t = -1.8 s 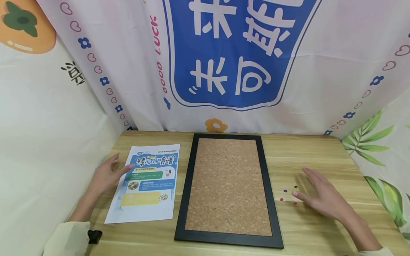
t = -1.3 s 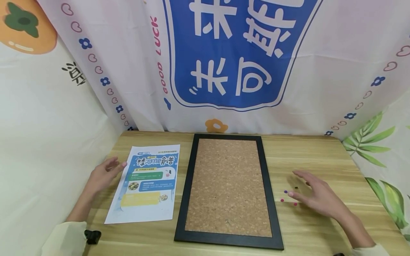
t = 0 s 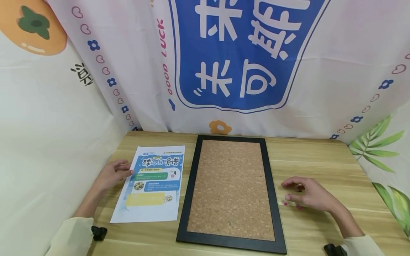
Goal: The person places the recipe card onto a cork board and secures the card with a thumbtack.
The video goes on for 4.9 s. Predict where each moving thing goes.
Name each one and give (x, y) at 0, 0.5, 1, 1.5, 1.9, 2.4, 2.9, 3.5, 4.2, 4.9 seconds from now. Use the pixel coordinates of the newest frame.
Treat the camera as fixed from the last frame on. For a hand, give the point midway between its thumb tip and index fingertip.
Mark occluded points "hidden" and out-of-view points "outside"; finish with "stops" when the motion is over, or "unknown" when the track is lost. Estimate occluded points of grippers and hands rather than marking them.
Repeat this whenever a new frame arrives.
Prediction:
colorful printed recipe sheet: (152, 181) (157, 183) (157, 182) (156, 181) (152, 176) (149, 171) (153, 168) (166, 163) (191, 165) (214, 175)
purple thumbtack: (289, 195) (289, 195) (289, 195) (289, 194) (289, 194) (288, 192) (286, 188) (283, 185) (278, 183) (274, 182)
left hand: (126, 165) (131, 165) (132, 166) (131, 165) (127, 158) (123, 153) (126, 149) (138, 145) (163, 147) (187, 155)
right hand: (276, 191) (278, 191) (281, 193) (281, 195) (281, 194) (281, 191) (279, 187) (276, 184) (272, 182) (268, 181)

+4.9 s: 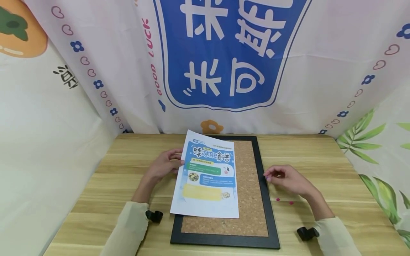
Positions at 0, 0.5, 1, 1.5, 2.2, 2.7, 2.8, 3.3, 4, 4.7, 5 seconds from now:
colorful printed recipe sheet: (207, 174) (218, 178) (223, 179) stops
purple thumbtack: (266, 178) (261, 177) (257, 177) (252, 176) (247, 175) (246, 175) (246, 174) (240, 171) (233, 163) (226, 157) (224, 157)
left hand: (179, 156) (190, 158) (194, 161) stops
right hand: (260, 178) (256, 177) (251, 176) (247, 175) (241, 175) (241, 175) (240, 174) (234, 170) (228, 162) (220, 157) (218, 156)

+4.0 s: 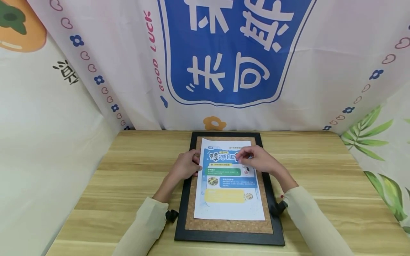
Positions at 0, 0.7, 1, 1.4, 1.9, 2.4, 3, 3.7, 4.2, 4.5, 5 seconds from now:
purple thumbtack: (237, 160) (229, 154) (227, 154) (225, 153) (221, 150) (218, 147) (213, 145) (210, 144) stops
right hand: (232, 159) (224, 154) (222, 153) (219, 152) (215, 149) (212, 147) (208, 144) (204, 143) stops

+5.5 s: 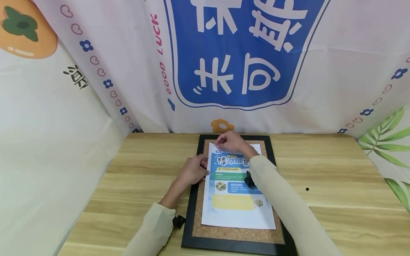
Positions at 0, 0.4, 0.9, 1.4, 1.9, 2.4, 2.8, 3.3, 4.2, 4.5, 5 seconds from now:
right hand: (211, 146) (211, 145) (211, 144) (210, 144) (210, 144) (211, 143) (215, 142) (225, 149) (241, 160) (243, 163) (249, 168)

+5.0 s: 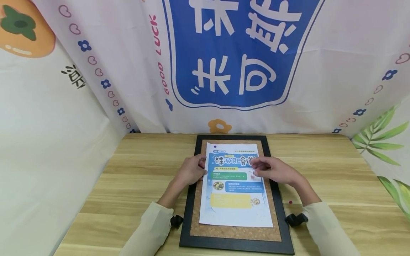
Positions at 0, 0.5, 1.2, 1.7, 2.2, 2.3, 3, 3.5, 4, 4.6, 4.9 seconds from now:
right hand: (246, 168) (255, 173) (262, 178) (269, 182) (277, 193) (279, 194) (281, 201) (281, 203) (281, 202) (280, 199) (278, 196)

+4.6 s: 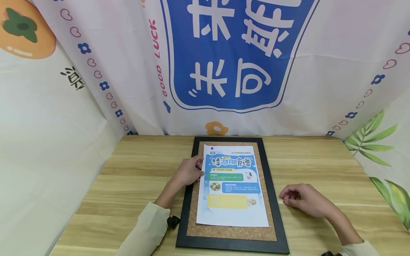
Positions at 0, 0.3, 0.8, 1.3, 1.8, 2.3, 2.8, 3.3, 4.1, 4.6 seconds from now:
pink thumbtack: (283, 200) (280, 196) (276, 188) (269, 178) (262, 170) (258, 164) (256, 159) (255, 154) (248, 148) (248, 147)
right hand: (276, 199) (273, 196) (271, 189) (263, 179) (256, 171) (252, 164) (249, 160) (249, 154) (241, 148) (242, 147)

